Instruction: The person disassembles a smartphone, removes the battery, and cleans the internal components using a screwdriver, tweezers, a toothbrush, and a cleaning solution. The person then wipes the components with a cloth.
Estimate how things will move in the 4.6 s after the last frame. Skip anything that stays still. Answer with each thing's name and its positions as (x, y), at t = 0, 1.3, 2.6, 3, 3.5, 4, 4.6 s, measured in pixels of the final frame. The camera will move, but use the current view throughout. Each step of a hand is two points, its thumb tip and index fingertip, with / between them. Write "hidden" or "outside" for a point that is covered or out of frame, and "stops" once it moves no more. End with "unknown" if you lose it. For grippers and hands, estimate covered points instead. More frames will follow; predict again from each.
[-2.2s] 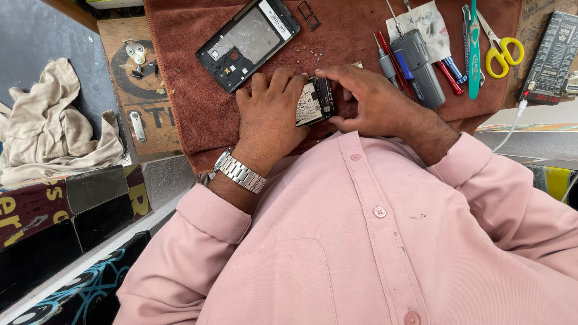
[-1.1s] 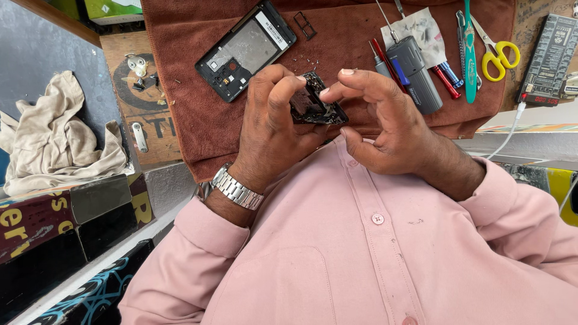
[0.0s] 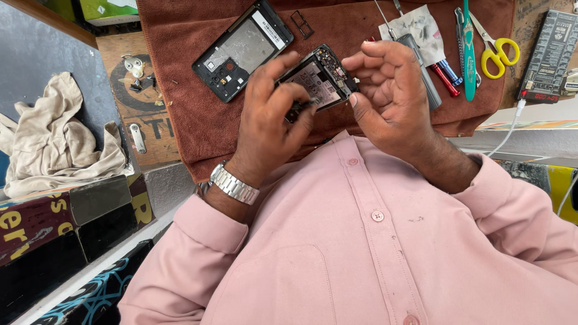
opened smartphone body with battery: (313, 85) (306, 103) (296, 109) (296, 109) (302, 104) stops
small black plastic speaker cover: (303, 105) (297, 100) (230, 52) (240, 55) stops
gray precision screwdriver: (378, 66) (378, 66) (380, 42) (382, 40) (370, 44) (353, 52) (344, 65)
small charging port circuit board: (334, 70) (329, 90) stops
left hand: (313, 108)/(303, 99) (299, 112)/(293, 99) (237, 72)/(220, 38) (253, 68)/(230, 36) (329, 123)/(302, 77) stops
right hand: (356, 95)/(370, 51) (339, 100)/(334, 81) (381, 43)/(392, 42) (368, 48)/(411, 13) (356, 55)/(399, 15) (343, 65)/(375, 28) (321, 81)/(338, 74)

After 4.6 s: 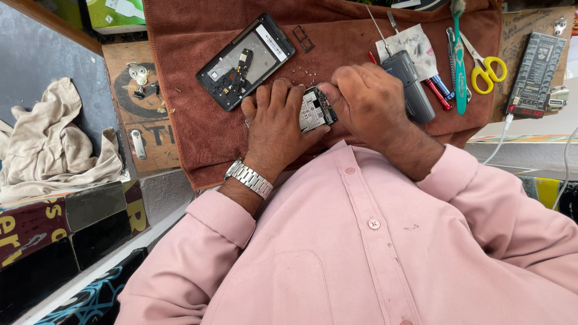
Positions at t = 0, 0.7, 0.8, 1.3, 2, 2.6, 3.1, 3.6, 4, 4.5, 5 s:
opened smartphone body with battery: (303, 113) (302, 113) (302, 112) (301, 113) (294, 119) (294, 119) (294, 119) (298, 114) (300, 116) (318, 120) (318, 121)
gray precision screwdriver: (344, 77) (334, 91) (337, 89) (349, 87) (377, 66) (357, 84) stops
red tweezers: (373, 59) (373, 59) (373, 59) (373, 59) (373, 59) (373, 59) (373, 59) (402, 97) (414, 88) (426, 97) (416, 101)
small charging port circuit board: (325, 103) (321, 97) (324, 99) (325, 101) (325, 103) (325, 103) (325, 103) (324, 102) (327, 106) (350, 119) (350, 119)
left hand: (327, 134)/(301, 90) (327, 133)/(300, 91) (326, 133)/(299, 90) (326, 133)/(299, 89) (293, 90)/(288, 85) (283, 89)/(283, 80) (272, 74)/(266, 68) (316, 140)/(296, 86) (311, 138)/(302, 88) (333, 142)/(330, 94) (328, 139)/(330, 98)
right hand: (320, 92)/(337, 85) (339, 102)/(335, 81) (337, 98)/(336, 81) (363, 100)/(358, 79) (376, 77)/(387, 74) (374, 96)/(373, 78) (372, 102)/(375, 72) (389, 95)/(404, 85) (388, 96)/(392, 86) (386, 112)/(398, 96) (375, 112)/(381, 102)

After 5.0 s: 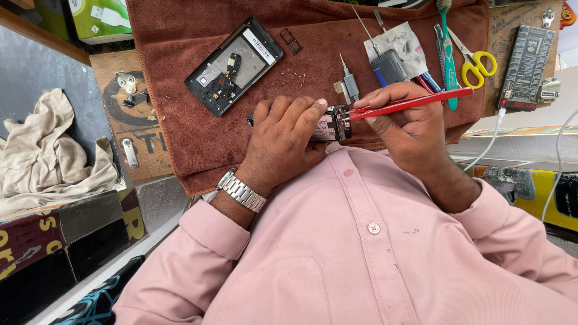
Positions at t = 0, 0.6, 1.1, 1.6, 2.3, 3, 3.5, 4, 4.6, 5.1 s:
red tweezers: (408, 104) (404, 96) (401, 93) (403, 101) (395, 98) (390, 96) (399, 98) (404, 105) (397, 124) (393, 95)
left hand: (323, 142)/(323, 102) (321, 150)/(323, 104) (325, 151)/(324, 104) (328, 148)/(319, 100) (325, 153)/(319, 102) (327, 155)/(336, 111) (331, 152)/(328, 105) (330, 151)/(326, 105) (331, 149)/(327, 107) (330, 153)/(328, 110)
right hand: (368, 115)/(374, 104) (367, 111)/(372, 99) (369, 110)/(372, 96) (368, 112)/(373, 99) (368, 111)/(373, 96) (367, 107)/(367, 96) (373, 108)/(379, 94) (370, 111)/(377, 100) (360, 118)/(366, 113) (371, 105)/(376, 92)

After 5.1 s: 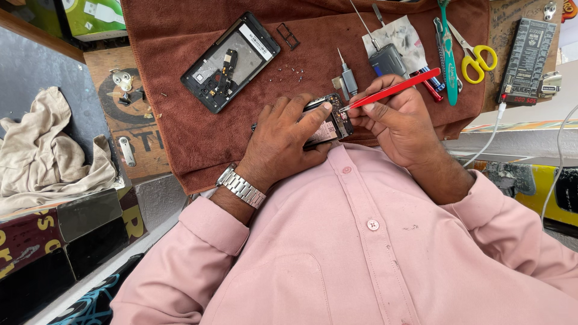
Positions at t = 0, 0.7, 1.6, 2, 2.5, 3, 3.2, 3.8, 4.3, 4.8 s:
red tweezers: (391, 90) (401, 109) (406, 83) (408, 72) (404, 77) (398, 77) (401, 80) (411, 94) (381, 115) (368, 120)
small charging port circuit board: (341, 115) (340, 111) (341, 108) (339, 103) (341, 115) (339, 116) (338, 115) (332, 105) stops
left hand: (328, 150)/(326, 106) (329, 146)/(326, 104) (331, 143)/(325, 100) (335, 134)/(322, 97) (332, 140)/(331, 105) (332, 141)/(332, 102) (332, 141)/(331, 103) (332, 130)/(314, 101) (331, 131)/(320, 88) (331, 132)/(323, 89)
right hand: (369, 101)/(373, 87) (363, 110)/(367, 102) (364, 98)/(376, 84) (362, 92)/(374, 83) (356, 97)/(368, 84) (355, 98)/(366, 82) (354, 100)/(365, 86) (366, 101)/(377, 90) (352, 113)/(353, 100) (336, 115)/(343, 112)

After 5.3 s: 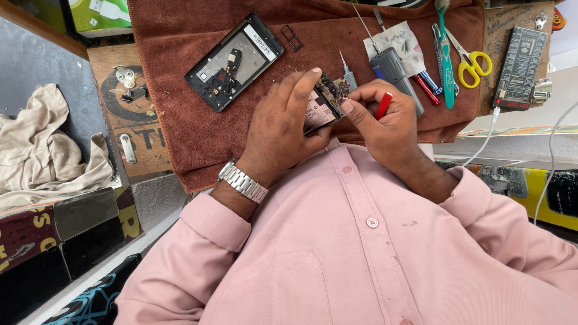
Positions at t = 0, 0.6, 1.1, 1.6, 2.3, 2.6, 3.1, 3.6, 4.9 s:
opened smartphone body with battery: (313, 107) (278, 114) (270, 120) stops
red tweezers: (382, 107) (374, 108) (371, 106) (372, 109) (368, 118) (369, 116) (373, 110) (374, 108) (392, 104)
small charging port circuit board: (341, 92) (343, 95) (339, 93) (337, 95) (328, 106) (329, 107) (331, 107) (336, 106) (355, 88)
left hand: (324, 127)/(315, 69) (297, 137)/(303, 80) (336, 126)/(327, 106) (331, 117)/(325, 111) (327, 115)/(324, 112) (327, 117)/(324, 112) (326, 119)/(323, 113) (325, 124)/(324, 119) (255, 76)/(249, 79)
right hand: (346, 105)/(349, 104) (348, 106)/(346, 104) (351, 101)/(345, 103) (342, 109)/(344, 97) (337, 115)/(335, 104) (340, 112)/(337, 105) (345, 106)/(339, 106) (349, 102)/(343, 104) (372, 85)/(366, 86)

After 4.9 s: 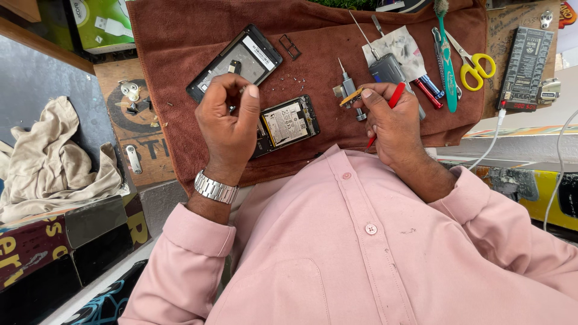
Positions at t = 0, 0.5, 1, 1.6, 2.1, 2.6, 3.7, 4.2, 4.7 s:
red tweezers: (388, 110) (384, 111) (383, 113) (381, 113) (378, 114) (365, 108) (352, 86) stops
small charging port circuit board: (351, 96) (349, 97) (348, 97) (349, 98) (345, 100) (339, 107) stops
left hand: (252, 88)/(246, 92) (240, 83)/(242, 89) (264, 88)/(248, 98) (215, 74)/(212, 53) (121, 70)/(136, 84) (138, 107)/(134, 113) (119, 105)/(125, 128) (134, 108)/(132, 106) (155, 107)/(142, 110)
right hand: (368, 92)/(362, 93) (366, 93)/(360, 93) (367, 93)/(359, 94) (368, 93)/(361, 94) (363, 97)/(359, 97) (351, 106)/(348, 100) (392, 66)/(403, 46) (509, 121)/(530, 117) (499, 116)/(505, 114)

